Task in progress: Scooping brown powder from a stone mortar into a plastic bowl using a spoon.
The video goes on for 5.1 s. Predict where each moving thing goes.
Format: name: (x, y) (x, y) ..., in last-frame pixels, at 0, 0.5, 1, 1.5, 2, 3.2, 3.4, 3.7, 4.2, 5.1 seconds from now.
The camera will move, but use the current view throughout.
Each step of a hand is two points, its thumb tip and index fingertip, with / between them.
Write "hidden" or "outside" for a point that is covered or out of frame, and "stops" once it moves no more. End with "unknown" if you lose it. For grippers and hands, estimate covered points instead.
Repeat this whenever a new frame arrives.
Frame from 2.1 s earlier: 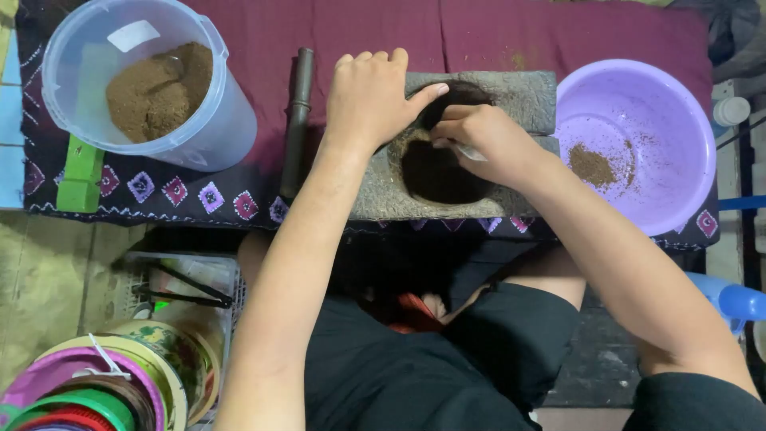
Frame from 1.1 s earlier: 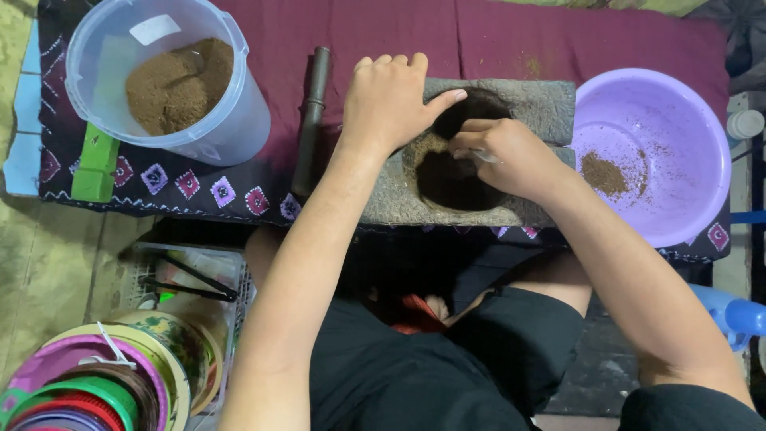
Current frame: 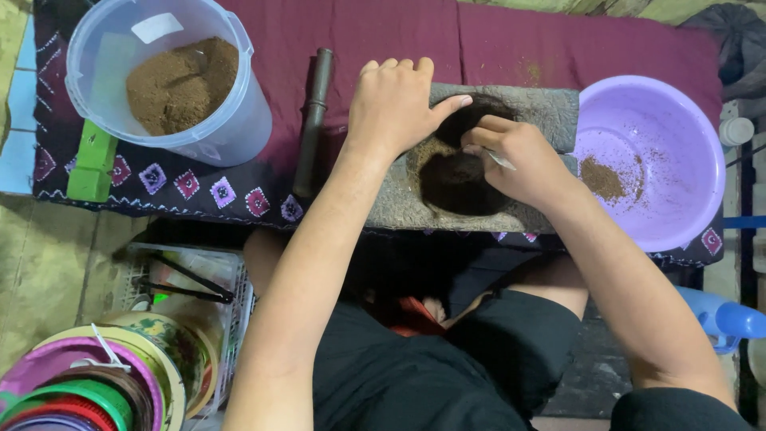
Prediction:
metal spoon: (491, 154) (476, 161) (466, 155) (467, 158) (473, 151) (761, 142) (741, 162) outside (560, 198) (528, 195)
left hand: (470, 100)/(416, 82) (472, 99)/(417, 82) (471, 99)/(415, 83) (471, 98)/(415, 82) (471, 97)/(415, 82) (475, 102)/(420, 89) (473, 106)/(420, 91) (475, 112)/(421, 94) (472, 129)/(424, 106) (467, 117)/(419, 99)
right hand: (489, 152)/(467, 149) (492, 170)/(469, 157) (484, 158)/(483, 167) (497, 171)/(494, 177) (471, 179)/(462, 182) (743, 134)/(740, 130) (752, 159)/(743, 159) outside (562, 193)/(563, 189) (537, 193)/(531, 179)

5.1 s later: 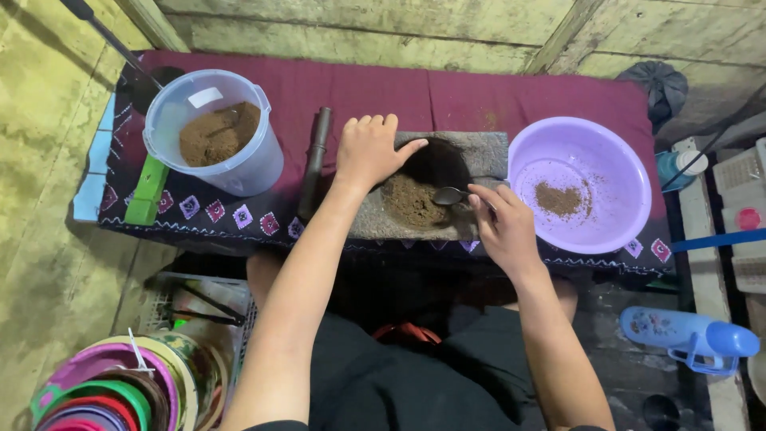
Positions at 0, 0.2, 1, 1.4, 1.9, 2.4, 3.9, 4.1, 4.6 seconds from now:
metal spoon: (467, 199) (462, 191) (449, 195) (438, 200) (444, 189) (592, 179) (442, 200) (433, 201) (454, 171)
right hand: (473, 197)/(468, 187) (472, 190)/(469, 182) (465, 187)/(463, 192) (447, 190)/(444, 201) (461, 179)/(456, 185) (617, 175)/(607, 176) (455, 205)/(447, 198) (440, 210)/(433, 205) (468, 186)/(465, 183)

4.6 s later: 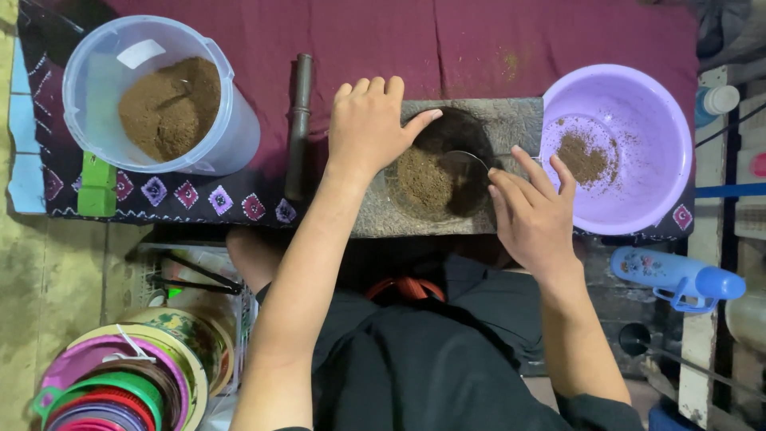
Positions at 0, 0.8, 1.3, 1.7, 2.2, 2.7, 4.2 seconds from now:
metal spoon: (478, 163) (476, 182) (466, 191) (446, 205) (471, 186) (652, 169) (438, 142)
right hand: (495, 183)/(491, 179) (496, 192)/(492, 197) (486, 189)/(482, 200) (460, 203)/(453, 220) (495, 184)/(485, 190) (668, 170)/(658, 175) (452, 167)/(447, 151)

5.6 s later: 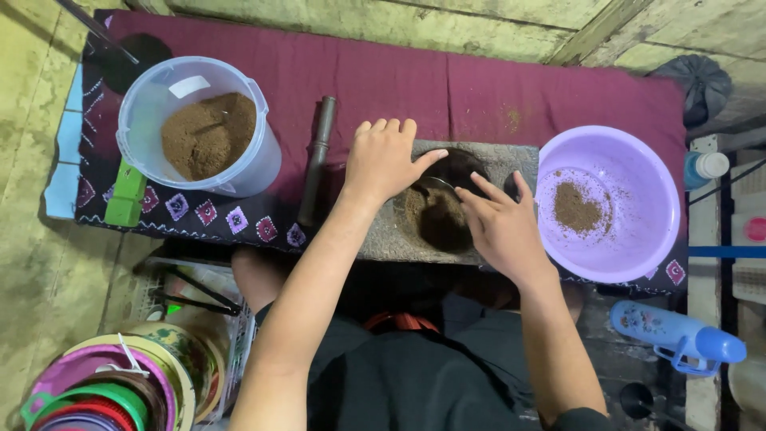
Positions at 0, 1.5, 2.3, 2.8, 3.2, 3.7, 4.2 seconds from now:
metal spoon: (445, 183) (480, 200) (474, 228) (448, 234) (442, 230) (534, 205) (620, 186)
right hand: (463, 207)/(456, 195) (515, 228)/(503, 211) (506, 256)/(494, 236) (468, 250)/(477, 248) (467, 237)/(468, 238) (558, 210)/(552, 202) (633, 203)/(637, 216)

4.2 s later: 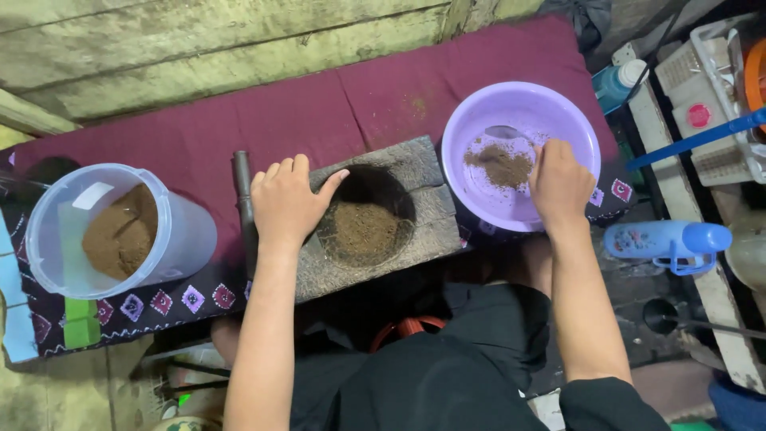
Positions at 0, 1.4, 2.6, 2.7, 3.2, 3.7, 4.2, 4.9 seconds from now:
metal spoon: (522, 136) (383, 227) (395, 206) (394, 205) (387, 225) (397, 211) (399, 222) (381, 237)
right hand: (539, 148)/(547, 158) (426, 215)/(395, 213) (440, 217)/(414, 206) (437, 211)/(414, 200) (432, 224)/(405, 216) (432, 227)/(416, 209) (423, 221)/(410, 210) (389, 233)/(384, 227)

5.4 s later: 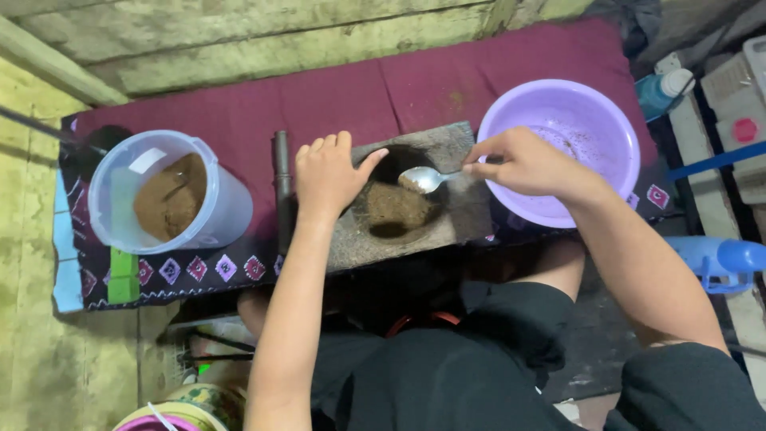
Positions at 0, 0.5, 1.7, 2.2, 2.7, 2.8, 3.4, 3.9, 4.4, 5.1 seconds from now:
metal spoon: (449, 176) (582, 126) (411, 208) (425, 199) (429, 207) (432, 209) (430, 207) (416, 224) (405, 224) (536, 141)
right hand: (472, 171)/(458, 169) (606, 134)/(602, 133) (451, 207)/(428, 201) (458, 194)/(440, 192) (469, 213)/(448, 207) (471, 216)/(451, 207) (466, 222)/(459, 213) (440, 225)/(447, 222) (421, 218)/(429, 216) (553, 140)/(554, 146)

